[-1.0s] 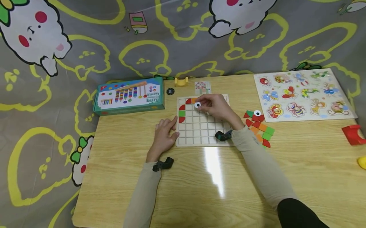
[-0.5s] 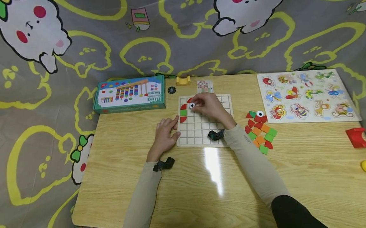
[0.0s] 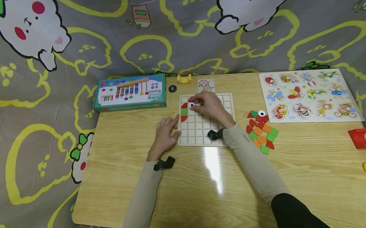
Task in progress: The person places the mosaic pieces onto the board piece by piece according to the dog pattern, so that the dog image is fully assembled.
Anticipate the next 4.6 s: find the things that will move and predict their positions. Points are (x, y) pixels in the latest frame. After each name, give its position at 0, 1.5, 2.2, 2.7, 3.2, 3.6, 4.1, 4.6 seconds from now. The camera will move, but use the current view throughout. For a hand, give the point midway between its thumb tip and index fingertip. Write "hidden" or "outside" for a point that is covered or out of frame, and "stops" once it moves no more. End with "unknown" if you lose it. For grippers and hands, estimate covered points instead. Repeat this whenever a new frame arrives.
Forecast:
white round eye piece: (261, 113) hidden (257, 114) (256, 112) (254, 106) (236, 98) (212, 100) (206, 104)
right hand: (196, 105) (259, 112) (266, 113) (261, 113) (257, 106) (239, 98) (216, 101) (209, 105)

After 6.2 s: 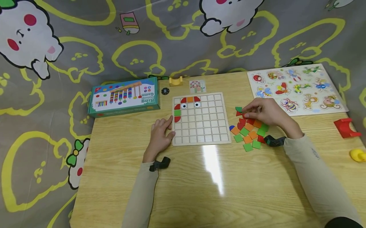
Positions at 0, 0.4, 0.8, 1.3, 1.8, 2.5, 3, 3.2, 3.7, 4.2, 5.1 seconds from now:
red triangle piece: (238, 114) (238, 114) (237, 113) (236, 113) (223, 104) (191, 103) (190, 106) stops
right hand: (249, 113) (245, 115) (242, 113) (241, 113) (228, 105) (197, 103) (195, 106) (195, 106) (197, 106) (235, 102) (249, 116)

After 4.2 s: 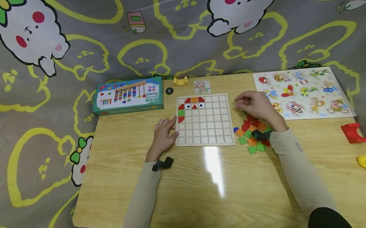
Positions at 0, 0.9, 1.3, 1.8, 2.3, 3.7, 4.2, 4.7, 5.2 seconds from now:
red quarter-circle piece: (250, 118) (248, 119) (247, 119) (236, 105) (210, 106) (202, 112) stops
right hand: (240, 104) (254, 118) (253, 119) (241, 105) (216, 106) (209, 112) (244, 112) (263, 115) (258, 116)

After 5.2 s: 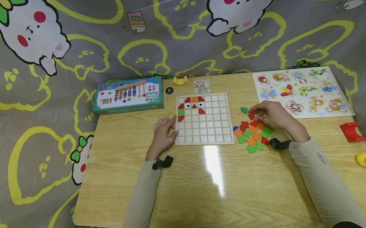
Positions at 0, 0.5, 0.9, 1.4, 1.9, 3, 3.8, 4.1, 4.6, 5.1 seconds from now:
red quarter-circle piece: (252, 116) (247, 117) (242, 112) (223, 113) (206, 114) (201, 117) stops
red quarter-circle piece: (245, 124) (245, 124) (245, 124) (245, 124) (245, 124) (245, 124) (245, 124) (244, 123) (241, 115) (216, 105)
right hand: (257, 115) (254, 116) (249, 112) (231, 111) (214, 113) (209, 116) (252, 117) (251, 124) (245, 114) (220, 105)

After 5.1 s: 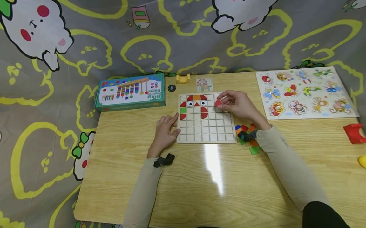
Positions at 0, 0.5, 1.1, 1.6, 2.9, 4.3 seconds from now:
red quarter-circle piece: (218, 104) (192, 109) stops
red quarter-circle piece: (256, 124) (256, 124) (256, 124) hidden (253, 122) (192, 112)
right hand: (223, 103) (198, 109) (196, 110) (211, 108) (259, 122) (197, 114)

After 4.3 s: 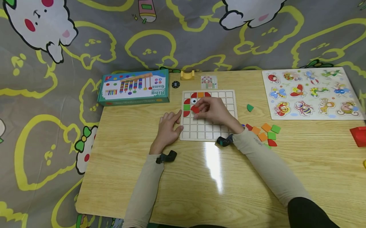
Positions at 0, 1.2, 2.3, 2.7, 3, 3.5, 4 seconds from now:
orange square piece: (244, 132) (244, 132) (244, 132) (246, 128) (246, 127) (247, 121) (214, 108)
blue semicircle piece: (242, 126) (242, 126) (242, 126) (243, 122) (243, 123) (242, 119) hidden
right hand: (201, 112) (202, 114) (249, 121) (252, 122) (253, 127) (254, 122) (220, 109)

